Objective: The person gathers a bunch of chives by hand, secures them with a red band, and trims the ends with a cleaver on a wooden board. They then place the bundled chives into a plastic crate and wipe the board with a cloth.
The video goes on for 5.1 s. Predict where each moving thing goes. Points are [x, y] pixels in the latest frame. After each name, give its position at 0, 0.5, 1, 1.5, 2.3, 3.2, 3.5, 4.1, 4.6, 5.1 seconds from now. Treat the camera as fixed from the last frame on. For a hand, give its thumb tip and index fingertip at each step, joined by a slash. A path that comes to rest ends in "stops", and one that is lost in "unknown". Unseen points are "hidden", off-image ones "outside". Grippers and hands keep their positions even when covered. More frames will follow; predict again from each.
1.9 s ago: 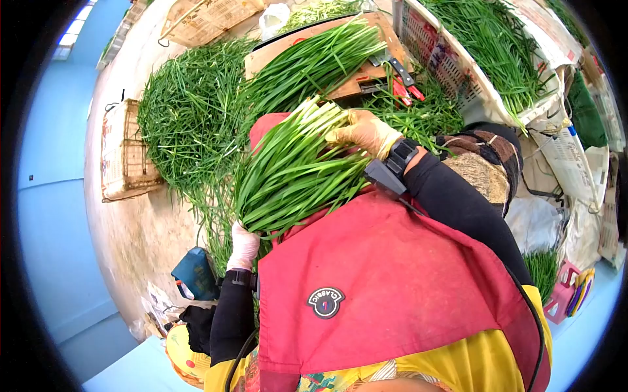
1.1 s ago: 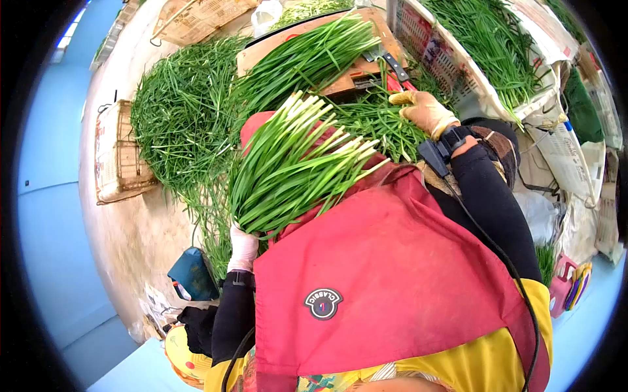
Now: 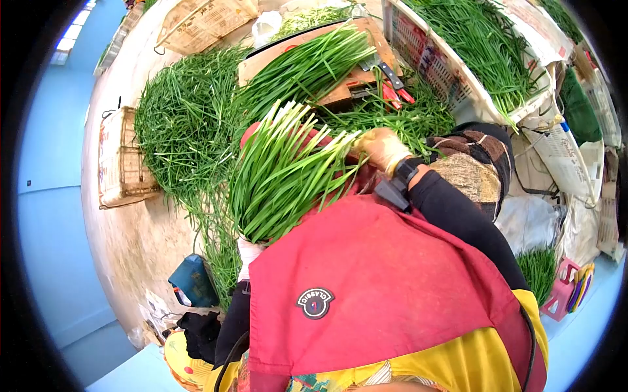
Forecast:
bunch of green chives: [283, 174] [284, 172] [283, 174] [283, 176] [283, 176] [283, 175] [284, 175] [289, 174] [275, 156] [285, 18]
right hand: [359, 141]/[358, 145] [341, 172]/[353, 164] [415, 133]/[421, 130] [350, 145]/[351, 147] [361, 154]/[354, 150] [385, 134]/[380, 112] [307, 118]/[301, 90] [343, 92]/[339, 91] [354, 105]/[345, 94] [383, 120]/[354, 122]

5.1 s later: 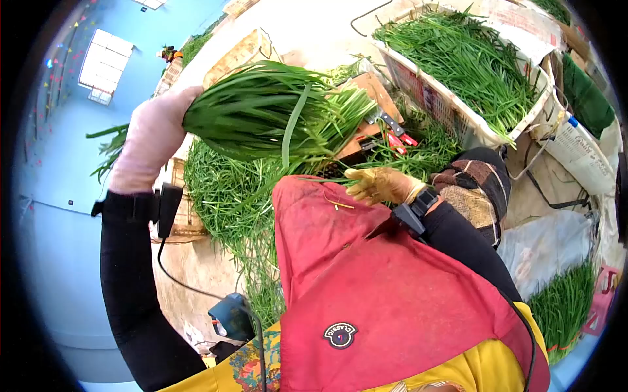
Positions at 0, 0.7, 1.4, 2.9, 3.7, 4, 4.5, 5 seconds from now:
bunch of green chives: [265, 113] [325, 225] [314, 221] [323, 220] [329, 220] [323, 217] [325, 220] [329, 216]
left hand: [193, 107]/[205, 93] [298, 297]/[305, 265] [305, 211]/[306, 195] [295, 221]/[321, 219] [298, 227]/[320, 222] [294, 224]/[320, 217] [309, 228]/[326, 218] [308, 226]/[327, 218]
right hand: [363, 169]/[348, 174] [344, 177]/[336, 179] [320, 174]/[314, 166] [359, 200]/[356, 189] [363, 183]/[355, 172] [339, 186]/[334, 175] [346, 178]/[353, 177] [361, 150]/[357, 137]

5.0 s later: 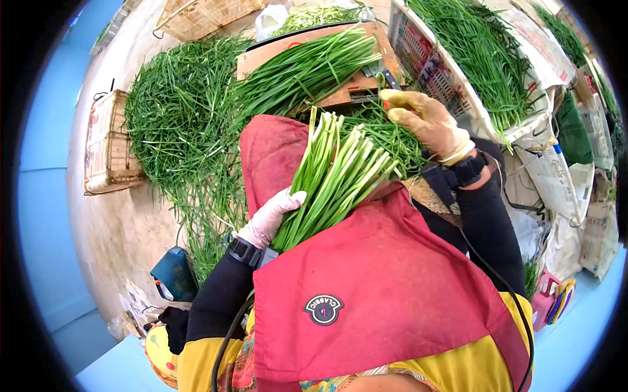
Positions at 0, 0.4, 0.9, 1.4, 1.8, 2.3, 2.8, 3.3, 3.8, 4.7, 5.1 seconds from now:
left hand: [303, 193]/[320, 181] [314, 199]/[328, 184] [315, 196]/[330, 184] [313, 186]/[334, 185] unknown
right hand: [394, 112]/[387, 94] [331, 133]/[325, 126] [368, 84]/[369, 97] [346, 141]/[319, 111] [347, 146]/[320, 108] [408, 109]/[403, 95] [382, 106]/[380, 107] [339, 143]/[341, 141] [448, 92]/[444, 82] [349, 174]/[324, 142] [339, 145]/[324, 114]

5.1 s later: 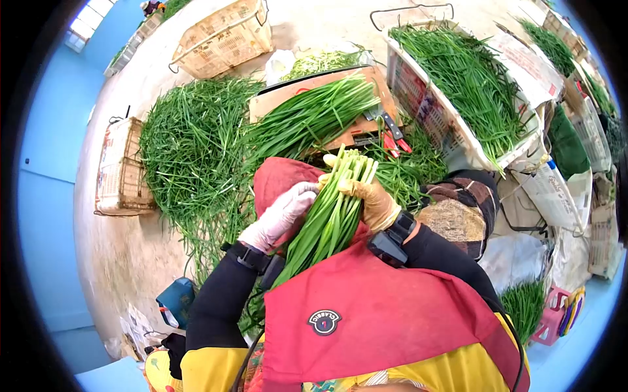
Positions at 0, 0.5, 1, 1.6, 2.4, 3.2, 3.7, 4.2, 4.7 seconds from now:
bunch of green chives: [329, 216] [324, 219] [330, 220] [349, 224] [349, 228] [495, 159] [493, 154] [398, 118] [286, 50]
left hand: [313, 196]/[324, 185] [324, 199]/[320, 175] [333, 186]/[332, 174] [363, 195]/[365, 187] [387, 140]/[384, 101] [322, 213]/[337, 201] [313, 125]/[279, 52] [410, 177]/[353, 66] [314, 68]/[283, 42]
right hand: [344, 183]/[331, 157] [339, 181]/[335, 164] [344, 185]/[338, 157] [358, 175]/[354, 146] [368, 183]/[355, 158] [585, 165]/[583, 137] [578, 127]/[580, 94] [389, 65]/[400, 23] outside

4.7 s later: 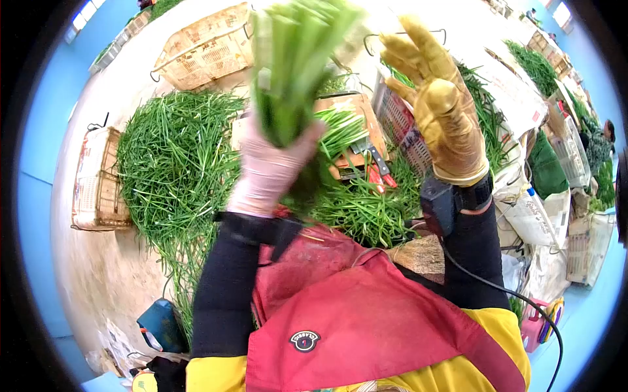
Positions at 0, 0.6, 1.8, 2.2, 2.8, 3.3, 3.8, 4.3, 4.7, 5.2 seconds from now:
bunch of green chives: [289, 98] [284, 88] [278, 85] [318, 120] [318, 120] [312, 123] [303, 126] [300, 128] [296, 123] [286, 130]
red band: hidden hidden hidden [293, 108] [293, 108] [308, 120] [324, 133] [340, 146] [335, 134] [317, 120]
left hand: [321, 125]/[285, 86] [275, 108]/[273, 71] [269, 105]/[270, 75] [316, 135]/[312, 96] [320, 138]/[315, 98] [322, 141]/[315, 99] [332, 136]/[316, 100] [324, 149]/[321, 104] [323, 139]/[314, 99] [324, 128]/[313, 100]
right hand: [437, 86]/[412, 26] [322, 196]/[320, 183] [328, 105]/[326, 104] [356, 105]/[351, 102] [371, 91]/[361, 93] [368, 137]/[366, 137] [345, 143]/[347, 146] [347, 161]/[344, 155] [340, 139]/[335, 137] [320, 122]/[317, 121]

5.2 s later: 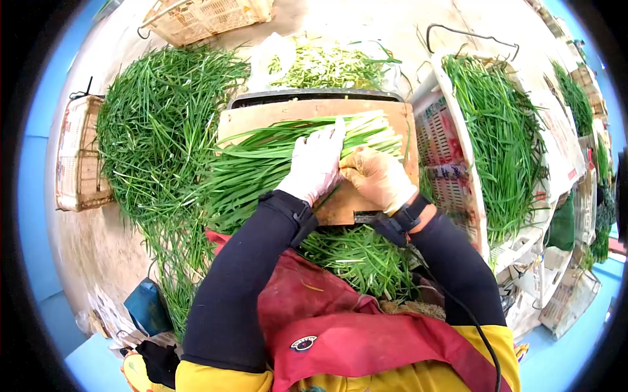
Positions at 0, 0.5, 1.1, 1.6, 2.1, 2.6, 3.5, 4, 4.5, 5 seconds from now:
bunch of green chives: [292, 157] [277, 167] [276, 170] [276, 171] [276, 169] [299, 167] [311, 167] [320, 175] [297, 172] [289, 179]
red band: [342, 167] [347, 168] [346, 173] [345, 168] [318, 125] [352, 122] [346, 150] [348, 153] [349, 156] [348, 169]
left hand: [348, 162]/[340, 116] [358, 173]/[330, 124] [357, 172]/[327, 123] [357, 179]/[330, 138] [358, 181]/[329, 139] [359, 183]/[340, 138] [354, 185]/[350, 131] [346, 176]/[352, 146] [352, 184]/[349, 144] [359, 183]/[347, 145]
right hand: [345, 168]/[341, 163] [337, 126]/[346, 126] [342, 128]/[343, 129] [313, 125]/[316, 118] [318, 127]/[318, 124] [353, 110]/[354, 108] [349, 193]/[354, 181] [346, 179]/[345, 171] [350, 160]/[345, 152] [369, 156]/[364, 141]

